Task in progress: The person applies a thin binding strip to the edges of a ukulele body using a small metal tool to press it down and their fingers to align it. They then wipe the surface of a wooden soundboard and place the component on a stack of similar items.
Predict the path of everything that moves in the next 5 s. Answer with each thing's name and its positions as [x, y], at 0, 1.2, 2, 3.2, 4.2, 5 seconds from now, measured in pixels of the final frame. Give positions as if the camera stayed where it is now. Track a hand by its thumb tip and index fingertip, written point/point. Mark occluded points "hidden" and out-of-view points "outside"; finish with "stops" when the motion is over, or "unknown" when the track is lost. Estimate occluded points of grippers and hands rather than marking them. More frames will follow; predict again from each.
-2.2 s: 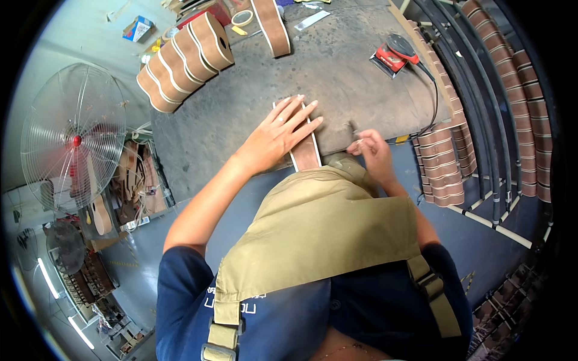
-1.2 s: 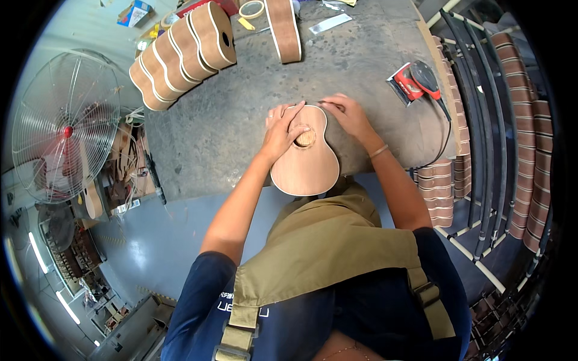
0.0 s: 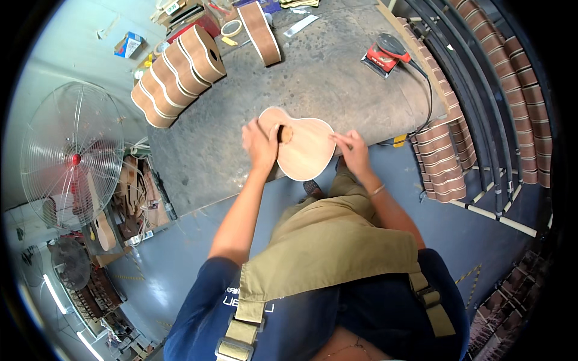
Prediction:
thin metal scraper blade: [332, 136] [322, 112] [316, 156] [382, 143] [272, 101] [327, 140]
left hand: [277, 127]/[259, 115] [296, 150]/[281, 125] [308, 152]/[299, 121] [260, 122]/[256, 106] [271, 114]/[260, 102] [268, 109]/[258, 100]
right hand: [334, 141]/[332, 134] [323, 117]/[321, 113] [321, 160]/[317, 155] [375, 145]/[375, 143] [278, 101]/[273, 102] [328, 145]/[324, 140]

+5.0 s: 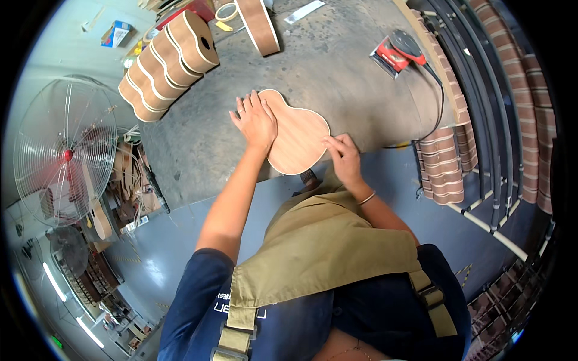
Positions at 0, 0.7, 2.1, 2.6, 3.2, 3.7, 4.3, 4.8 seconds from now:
wooden ukulele body with white binding: [291, 134] [301, 125] [301, 132] [295, 130] [210, 41] [224, 20] [209, 40] [209, 40]
wooden ukulele body with white binding: [196, 42] [196, 42] [196, 42] [196, 42] [196, 42] [196, 42] [203, 37] [234, 111]
thin metal scraper blade: [326, 141] hidden [314, 159] [356, 175] [371, 153] [380, 149] [366, 150] [340, 154]
left hand: [265, 103]/[254, 91] [285, 133]/[258, 128] [300, 134]/[277, 131] [321, 149]/[282, 113] [230, 55]/[226, 49] [225, 37]/[235, 36] [226, 55]/[203, 43] [258, 141]/[213, 122]
right hand: [327, 146]/[322, 140] [348, 123]/[339, 121] [311, 166]/[306, 163] [349, 174]/[347, 172] [368, 153]/[363, 148] [379, 149]/[375, 146] [364, 150]/[361, 147] [342, 156]/[337, 151]

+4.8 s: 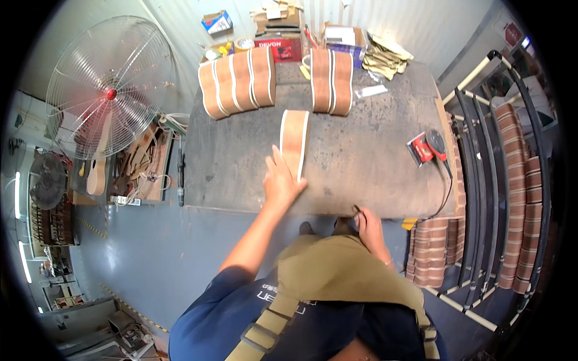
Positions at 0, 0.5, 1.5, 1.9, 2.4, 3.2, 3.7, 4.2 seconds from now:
wooden ukulele body with white binding: [293, 146] [327, 207] [326, 210] [327, 210] [328, 212] [328, 213] [326, 200] [325, 199]
thin metal scraper blade: [360, 213] [346, 202] [315, 179] [321, 180] [315, 175] [317, 184] [318, 183] [315, 179]
left hand: [303, 179]/[273, 146] [325, 245]/[312, 212] [311, 177]/[311, 176] [310, 183]/[314, 192] [308, 176]/[307, 177] [309, 186]/[310, 187] [306, 182]/[308, 182] [300, 180]/[306, 179]
right hand: [361, 215]/[358, 210] [329, 196]/[321, 188] [319, 178]/[320, 178] [331, 176]/[333, 176] [322, 178]/[322, 177] [325, 184]/[325, 185] [328, 179]/[328, 177] [325, 178]/[324, 177]

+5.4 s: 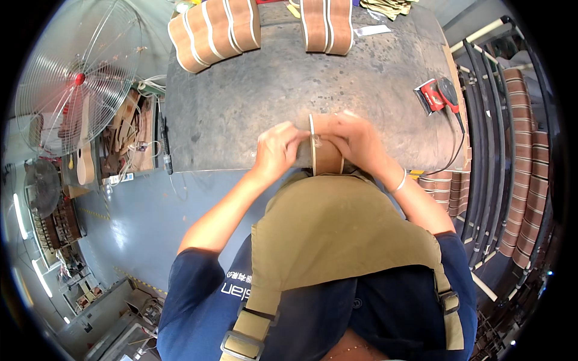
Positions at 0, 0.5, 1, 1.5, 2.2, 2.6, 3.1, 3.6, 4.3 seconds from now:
thin metal scraper blade: [314, 135] [320, 176] [317, 121] [327, 130] [328, 124] [326, 117] [329, 111] [332, 134] [336, 116]
left hand: [298, 139]/[305, 135] [306, 183]/[315, 177] [301, 125]/[310, 120] [312, 140]/[321, 130] [315, 125]/[320, 122] [314, 120]/[318, 119] [314, 120]/[318, 117] [315, 143]/[320, 138] [322, 127]/[319, 123]
right hand: [329, 137]/[323, 132] [340, 184]/[328, 177] [334, 125]/[328, 120] [349, 136]/[343, 130] [348, 128]/[334, 121] [341, 117]/[333, 113] [349, 123]/[338, 110] [357, 141]/[343, 132] [354, 125]/[343, 115]

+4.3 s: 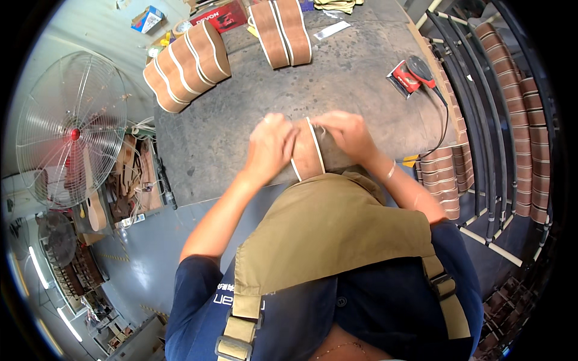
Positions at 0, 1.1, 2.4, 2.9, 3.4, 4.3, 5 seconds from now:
wooden ukulele body with white binding: [305, 150] [306, 152] [307, 154] [301, 146] [327, 182] [329, 174] [328, 172]
thin metal scraper blade: [307, 125] [310, 127] hidden [356, 137] [312, 159] [328, 132] [315, 151]
left hand: [296, 139]/[293, 136] [295, 133]/[293, 129] [300, 168]/[314, 158] [294, 171]/[276, 152] [347, 213]/[318, 203] [322, 181]/[309, 184] [302, 153]/[303, 152]
right hand: [327, 129]/[313, 123] [327, 126]/[316, 121] [339, 194]/[331, 190] [366, 150]/[364, 139] [327, 162]/[323, 157] [339, 141]/[337, 136] [325, 146]/[326, 145]

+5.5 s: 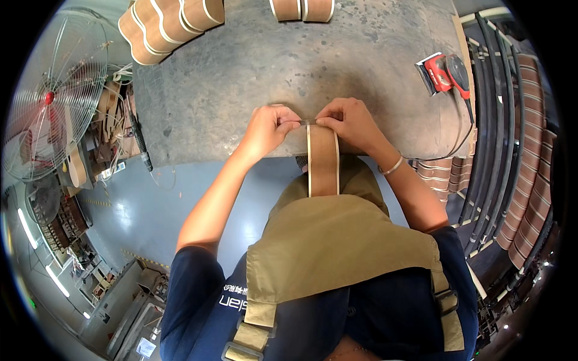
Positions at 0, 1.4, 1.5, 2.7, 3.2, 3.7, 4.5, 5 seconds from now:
thin metal scraper blade: [308, 122] [311, 150] [313, 155] [326, 115] [325, 117] [325, 116] [328, 149] [376, 141]
left hand: [294, 128]/[296, 125] [294, 153]/[301, 151] [294, 158]/[301, 156] [309, 116]/[311, 115] [310, 120]/[312, 119] [308, 119]/[311, 119] [315, 155]/[317, 155] [336, 186]/[295, 132]
right hand: [322, 125]/[323, 123] [329, 155]/[326, 149] [329, 161]/[327, 156] [341, 117]/[330, 112] [339, 118]/[327, 111] [344, 123]/[330, 114] [349, 160]/[336, 150] [379, 157]/[377, 145]

